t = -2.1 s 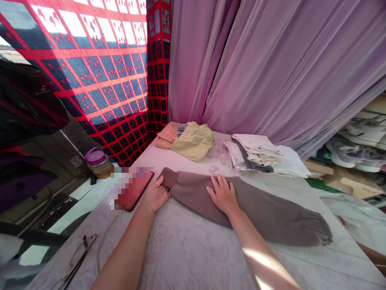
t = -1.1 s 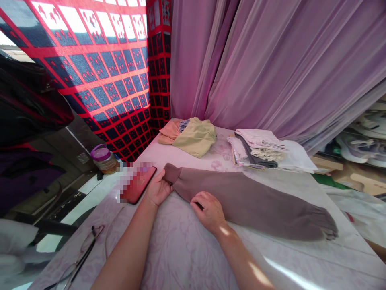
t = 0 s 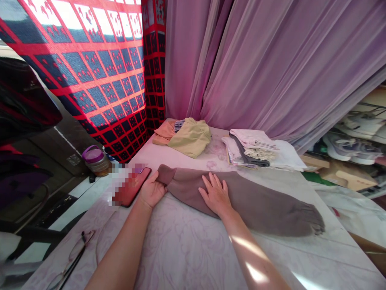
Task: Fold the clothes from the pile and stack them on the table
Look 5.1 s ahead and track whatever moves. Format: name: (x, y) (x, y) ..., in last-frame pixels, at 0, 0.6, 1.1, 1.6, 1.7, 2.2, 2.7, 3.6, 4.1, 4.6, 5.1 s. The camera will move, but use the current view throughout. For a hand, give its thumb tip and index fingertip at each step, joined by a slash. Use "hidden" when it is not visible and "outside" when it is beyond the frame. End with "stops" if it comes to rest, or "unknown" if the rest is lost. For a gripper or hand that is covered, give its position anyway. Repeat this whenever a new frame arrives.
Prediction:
gray-brown sweatpants: (236, 198) (230, 195) (222, 193) (223, 190) (223, 190) (227, 193) (227, 193) (235, 197) (237, 198) (239, 200) (242, 201)
left hand: (159, 172)/(167, 167) (160, 167)/(168, 159) (157, 169)/(166, 164) (158, 170)/(164, 163) (157, 170)/(164, 164) (178, 181)/(171, 166) (206, 207)/(206, 210) (206, 176)/(200, 180) unknown
right hand: (200, 188)/(202, 177) (205, 192)/(206, 181) (238, 189)/(238, 180) (260, 184)/(262, 185) (259, 184)/(261, 184) (254, 211)/(250, 198) (243, 220)/(237, 219) (244, 222)/(238, 218) (244, 226)/(237, 218) (242, 223)/(237, 217) (243, 221)/(236, 217)

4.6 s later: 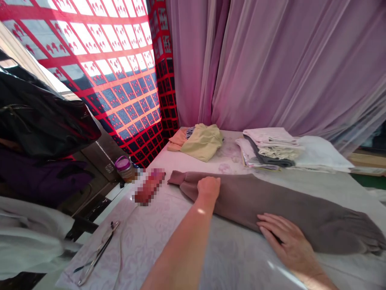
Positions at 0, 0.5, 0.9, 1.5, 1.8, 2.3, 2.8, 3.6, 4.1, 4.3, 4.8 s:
right hand: (262, 230)/(256, 224) (262, 228)/(255, 224) (257, 203)/(250, 199) (240, 187)/(241, 179) (234, 176)/(230, 170) (234, 183)/(235, 181) (233, 175)/(229, 169) (213, 185)/(211, 177) stops

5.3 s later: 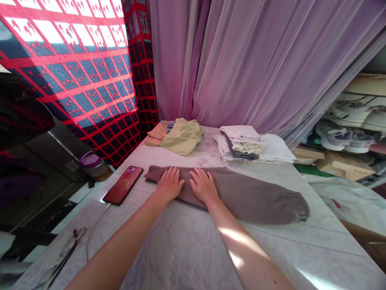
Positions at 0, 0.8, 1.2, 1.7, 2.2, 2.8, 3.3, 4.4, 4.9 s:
right hand: (191, 179)/(189, 172) (199, 179)/(199, 170) (220, 179)/(221, 170) (253, 187)/(251, 178) (276, 184)/(275, 182) (271, 184)/(268, 174) (244, 192)/(243, 180) (207, 201)/(203, 196) (211, 202)/(207, 205)

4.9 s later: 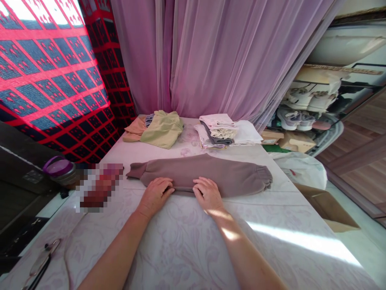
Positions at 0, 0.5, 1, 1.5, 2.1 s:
left hand: (173, 189)/(172, 189) (172, 187)/(172, 189) (171, 189)/(173, 190) (173, 195)/(176, 189) (153, 180)/(154, 171)
right hand: (195, 188)/(192, 191) (193, 190)/(192, 191) (194, 194)/(193, 195) (193, 190)/(189, 187) (189, 194)/(188, 183)

